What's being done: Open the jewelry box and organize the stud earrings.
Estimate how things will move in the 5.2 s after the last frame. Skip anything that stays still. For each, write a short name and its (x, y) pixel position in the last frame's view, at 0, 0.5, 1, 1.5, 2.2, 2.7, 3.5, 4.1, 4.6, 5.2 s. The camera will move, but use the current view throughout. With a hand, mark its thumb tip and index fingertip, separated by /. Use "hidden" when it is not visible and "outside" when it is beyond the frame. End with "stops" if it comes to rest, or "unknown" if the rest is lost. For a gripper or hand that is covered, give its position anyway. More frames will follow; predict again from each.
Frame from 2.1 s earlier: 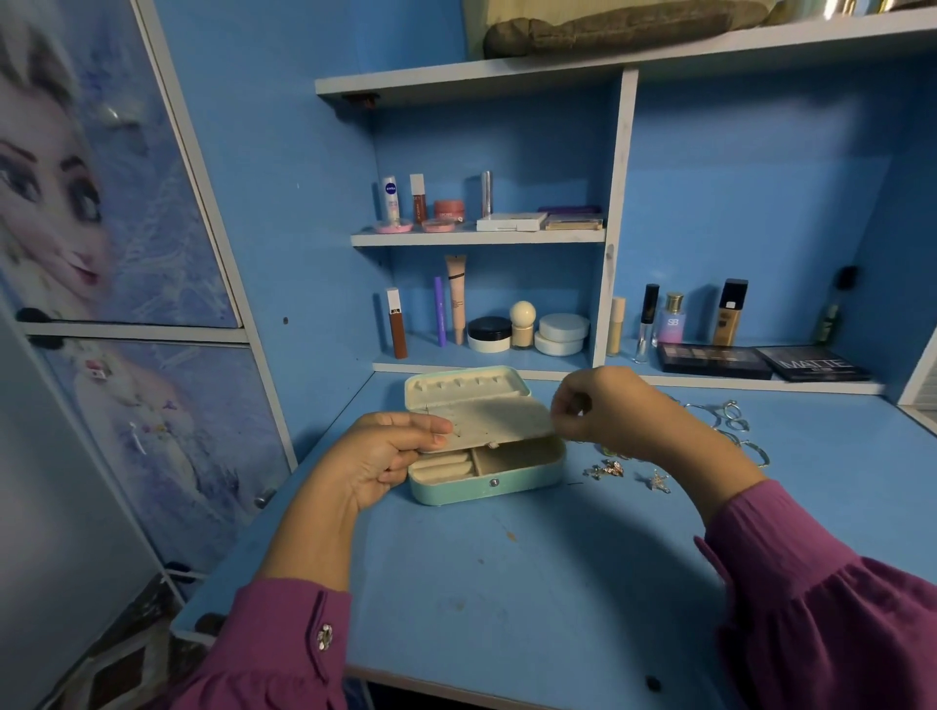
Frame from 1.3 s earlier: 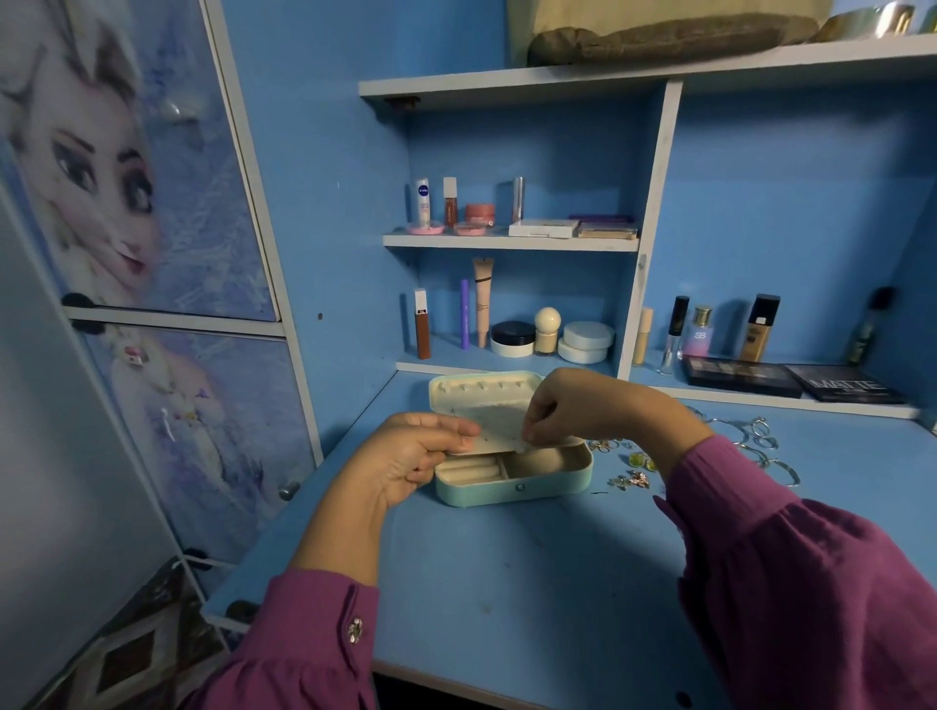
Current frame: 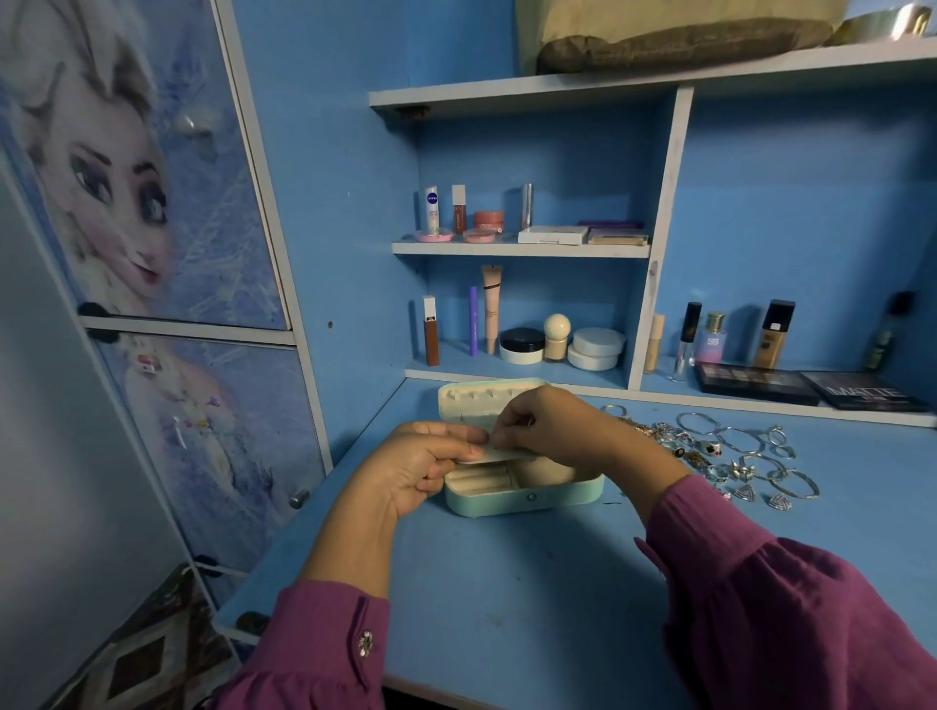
mint jewelry box's cream earring flap: (490, 452) (492, 451) (492, 449) (489, 449) (488, 440) (480, 431) (476, 420) (475, 397) (502, 377) (498, 379)
left hand: (476, 461)/(485, 444) (474, 460)/(483, 444) (473, 457)/(483, 442) (473, 460)/(483, 443) (475, 442)/(480, 433) (431, 372)/(478, 417) (433, 371)/(477, 411) (438, 403)/(441, 382) stops
right hand: (494, 434)/(491, 439) (494, 435)/(491, 439) (501, 429)/(493, 433) (498, 428)/(497, 435) (495, 426)/(492, 429) (475, 436)/(478, 434) (470, 424)/(469, 418) (479, 374)/(479, 373) (629, 417)/(622, 415) (673, 433)/(664, 437)

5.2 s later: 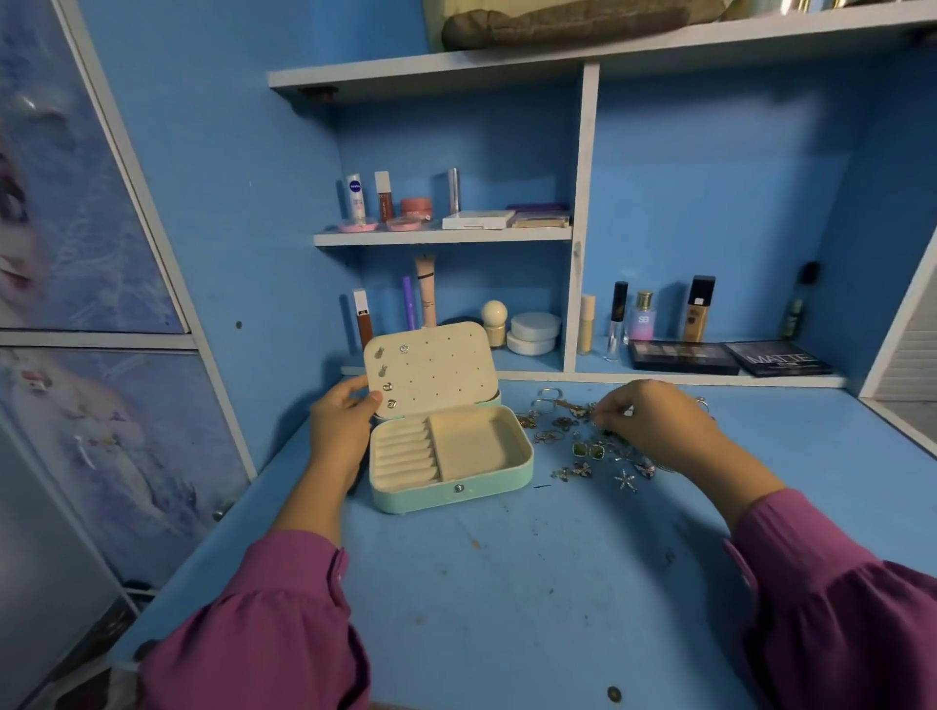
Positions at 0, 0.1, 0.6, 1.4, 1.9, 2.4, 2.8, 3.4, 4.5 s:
mint jewelry box's cream earring flap: (430, 370) (431, 371) (433, 368) (426, 363) (426, 363) (426, 363) (426, 364) (416, 371) (426, 415)
left hand: (374, 395)/(374, 375) (375, 394)/(375, 374) (375, 393)/(374, 371) (383, 368)/(388, 364) (382, 368)/(388, 361) (392, 393)/(383, 365) (393, 390)/(391, 376) (395, 390)/(391, 380) (399, 412)/(404, 414)
right hand: (601, 412)/(594, 416) (596, 413)/(589, 415) (571, 414)/(566, 420) (422, 365)/(414, 362) (420, 360)/(412, 357) (417, 360)/(416, 356) (417, 361)/(416, 355) (419, 359)/(432, 325) (438, 420)/(452, 405)

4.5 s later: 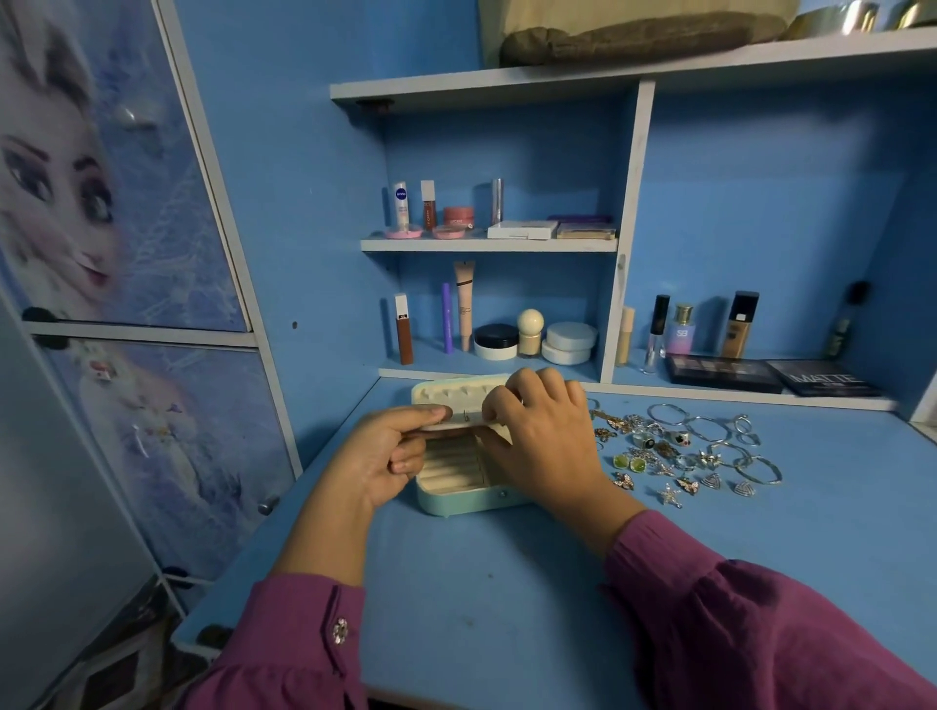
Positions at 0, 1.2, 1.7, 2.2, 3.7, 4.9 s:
mint jewelry box's cream earring flap: (471, 420) (499, 431) (499, 430) (499, 430) (499, 431) (475, 445)
left hand: (445, 416)/(450, 418) (444, 454)/(457, 440) stops
right hand: (482, 426)/(498, 412) (613, 457)/(606, 460) (610, 452)/(601, 449) (596, 461)/(590, 460) (590, 446)/(586, 447) (467, 422)/(466, 424)

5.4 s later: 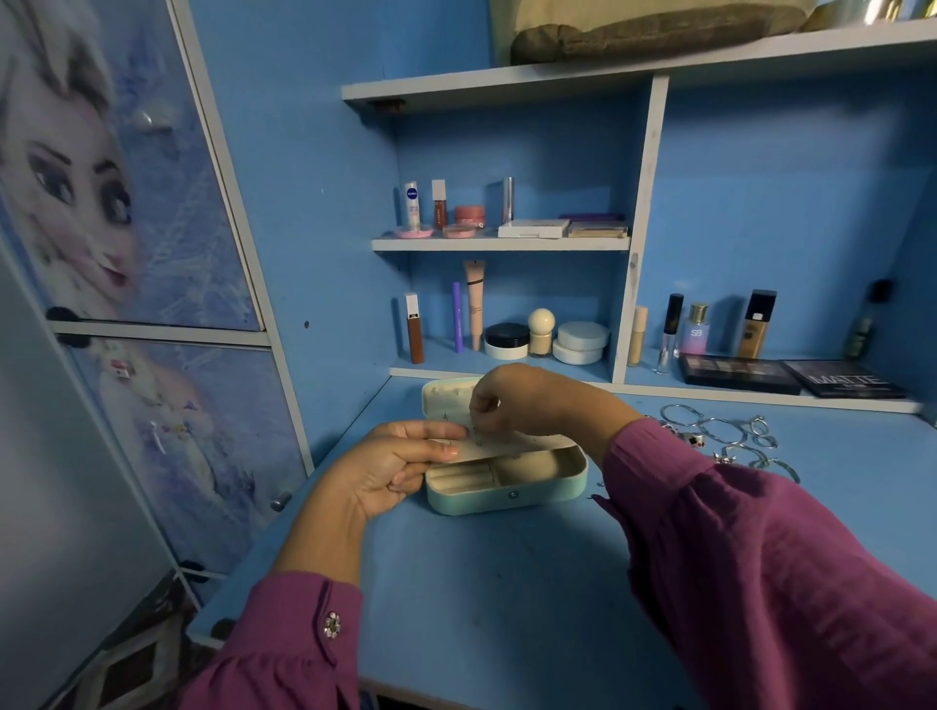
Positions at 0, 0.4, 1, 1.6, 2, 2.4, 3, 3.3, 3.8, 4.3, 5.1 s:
mint jewelry box's cream earring flap: (495, 442) (494, 450) (498, 451) (503, 412) (494, 385) (487, 374) (486, 373) (487, 371) stops
silver starfish stud earring: hidden hidden hidden hidden hidden hidden hidden (583, 427) (483, 402) (464, 391) (463, 384)
left hand: (453, 459)/(466, 440) (453, 461)/(466, 440) (453, 462)/(466, 441) (446, 421)/(456, 415) (425, 376)/(435, 382) (428, 389)/(433, 386) (427, 387)/(433, 386) (428, 385)/(431, 380) (442, 394)/(442, 382) stops
right hand: (476, 418)/(475, 422) (473, 418)/(474, 425) (472, 418)/(473, 427) (543, 380)/(537, 388) (603, 432)/(607, 440) (640, 477)/(639, 472) (650, 481)/(633, 473) (594, 414)/(589, 418) (487, 395)/(485, 396) (472, 386)/(468, 386) (476, 380)/(473, 382)

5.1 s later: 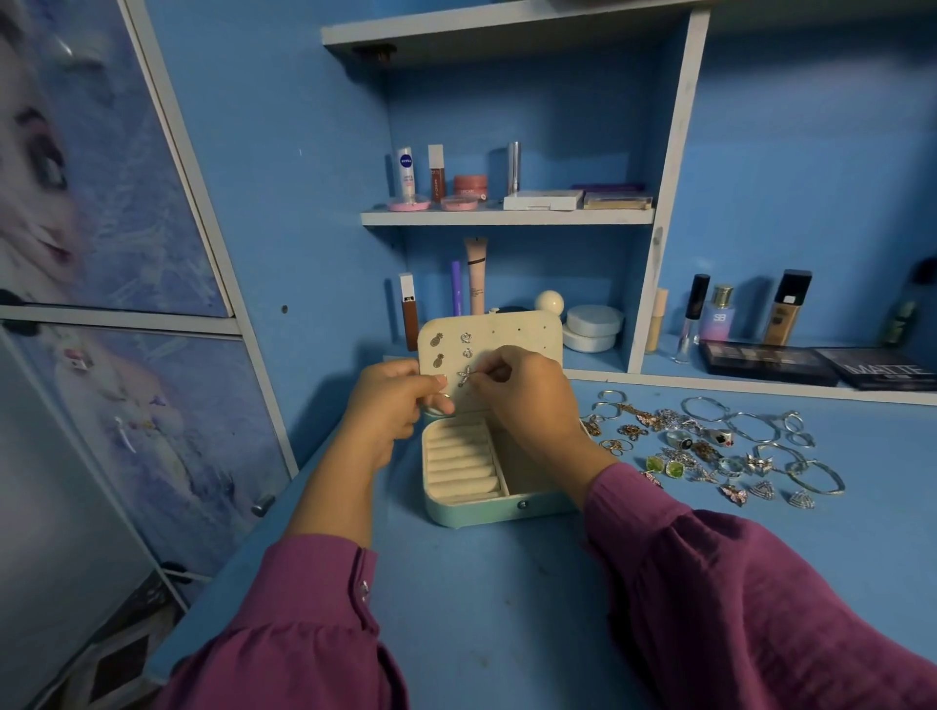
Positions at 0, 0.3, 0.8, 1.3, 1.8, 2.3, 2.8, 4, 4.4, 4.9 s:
mint jewelry box's cream earring flap: (488, 354) (487, 355) (497, 368) (502, 390) (507, 406) (507, 418) (506, 423) (507, 424) (508, 424) (498, 431)
left hand: (438, 382)/(444, 377) (437, 383)/(447, 379) (413, 381)/(434, 390) (436, 376)/(452, 389) (445, 411)/(454, 411) (441, 424)/(445, 416) (444, 433)/(445, 421) stops
right hand: (478, 372)/(476, 373) (477, 372)/(476, 375) (535, 381)/(538, 384) (642, 455)/(638, 451) (648, 468)/(631, 461) (640, 476)/(631, 469) (648, 470)/(649, 470) (654, 487)/(659, 485) (568, 406)/(564, 413) (544, 427)/(534, 433)

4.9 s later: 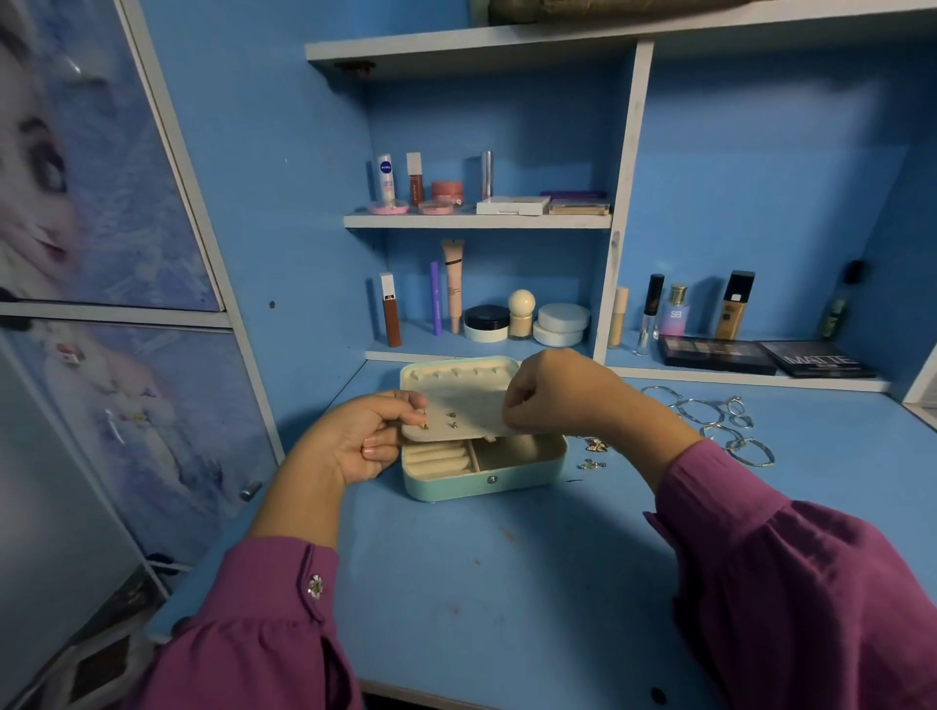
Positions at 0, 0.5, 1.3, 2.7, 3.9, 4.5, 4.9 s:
mint jewelry box's cream earring flap: (471, 416) (472, 414) (468, 414) (465, 421) (467, 416) (469, 367) (465, 357)
left hand: (421, 423)/(421, 408) (421, 423)/(421, 408) (420, 422)/(420, 407) (422, 424)/(420, 407) (421, 420)/(422, 406) (392, 342)/(424, 363) (403, 370)/(414, 373)
right hand: (512, 410)/(503, 417) (508, 411)/(505, 414) (453, 381)/(456, 390) (449, 401)/(447, 402) (455, 390)/(453, 396) (593, 399)/(597, 406) (613, 421)/(616, 423)

